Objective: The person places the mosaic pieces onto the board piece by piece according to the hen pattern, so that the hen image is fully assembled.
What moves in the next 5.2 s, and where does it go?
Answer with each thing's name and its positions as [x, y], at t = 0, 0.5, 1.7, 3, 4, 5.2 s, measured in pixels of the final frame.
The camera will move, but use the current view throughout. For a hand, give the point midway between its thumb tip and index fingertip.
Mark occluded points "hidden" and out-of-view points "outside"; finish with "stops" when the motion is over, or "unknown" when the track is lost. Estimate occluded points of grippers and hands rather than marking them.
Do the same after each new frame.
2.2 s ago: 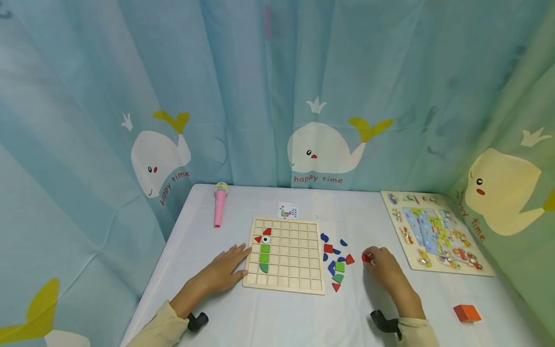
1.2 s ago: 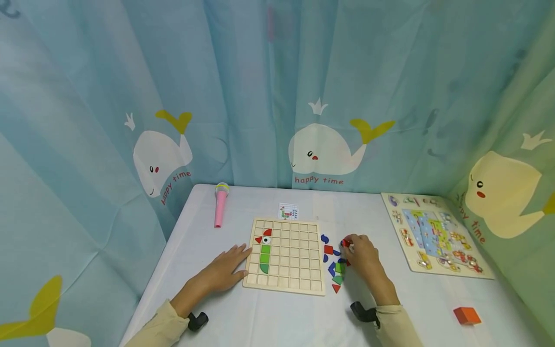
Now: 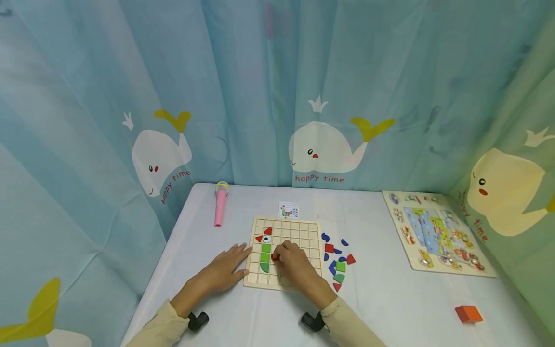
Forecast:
red square mosaic piece: [330, 248] [330, 248] [327, 247] [296, 252] [284, 259] [285, 259]
right hand: [286, 260] [284, 259] [336, 250] [305, 254] [295, 262] [363, 262]

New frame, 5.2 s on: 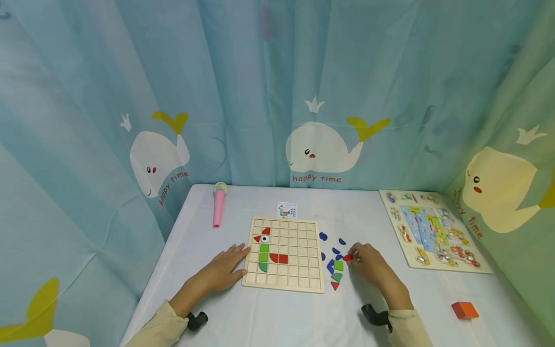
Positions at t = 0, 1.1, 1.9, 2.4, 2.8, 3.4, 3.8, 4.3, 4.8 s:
red quarter-circle mosaic piece: [348, 257] [354, 257] [333, 252] [297, 258] [293, 258] stops
right hand: [360, 260] [363, 261] [341, 255] [307, 261] [302, 261] [303, 262] [328, 260] [351, 263] [350, 262]

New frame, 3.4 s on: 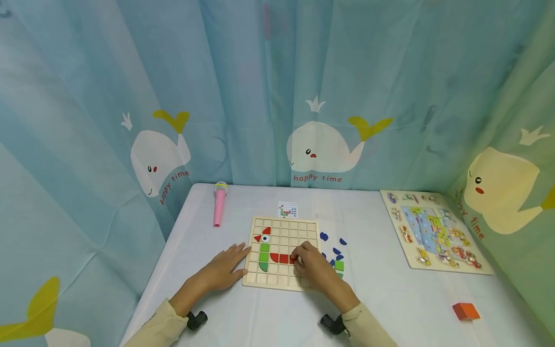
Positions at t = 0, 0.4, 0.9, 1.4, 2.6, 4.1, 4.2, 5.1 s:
light green square mosaic piece: [339, 265] [339, 264] [339, 263] [339, 260] [282, 264] [273, 268] stops
right hand: [304, 262] [328, 261] [352, 264] [350, 263] [292, 267] [311, 270] [324, 270] [355, 276]

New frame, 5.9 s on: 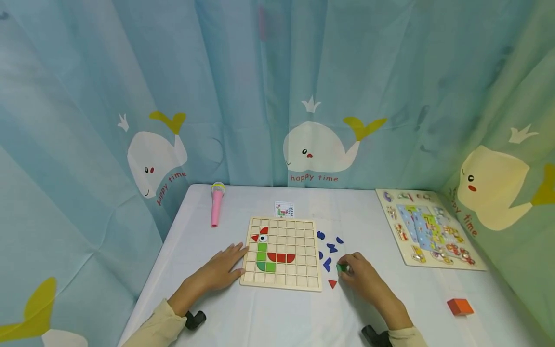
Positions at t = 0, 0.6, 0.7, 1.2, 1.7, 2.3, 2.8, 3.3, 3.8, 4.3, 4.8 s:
dark green quarter-circle mosaic piece: [344, 268] [318, 263] [309, 263] [283, 266] stops
right hand: [350, 271] [328, 266] [318, 266] [292, 269] [291, 268] [297, 270] [338, 277] [341, 279] [339, 280] [339, 280] [335, 277]

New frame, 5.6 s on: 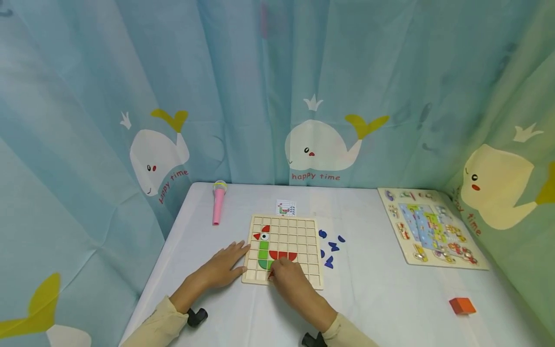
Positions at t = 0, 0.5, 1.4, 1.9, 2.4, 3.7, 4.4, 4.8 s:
blue semicircle mosaic piece: [342, 238] [342, 238] [342, 238] [342, 238] [341, 235] [338, 238] [299, 245] [294, 249]
right hand: [283, 278] [282, 279] [281, 279] [290, 266] [350, 239] [349, 238] [308, 247] [305, 249]

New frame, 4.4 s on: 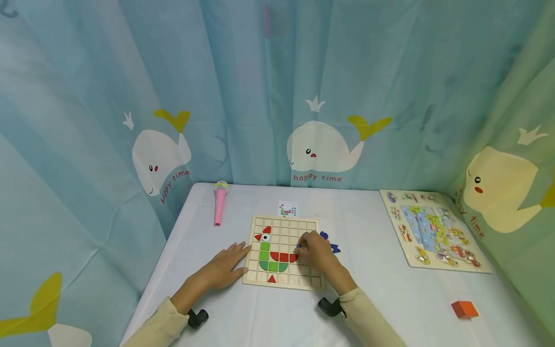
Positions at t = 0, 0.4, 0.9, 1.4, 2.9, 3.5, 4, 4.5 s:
blue semicircle mosaic piece: [323, 235] [323, 235] [323, 235] [323, 235] [332, 230] stops
right hand: [309, 249] [306, 250] [307, 250] [306, 249] [340, 233] [338, 224] stops

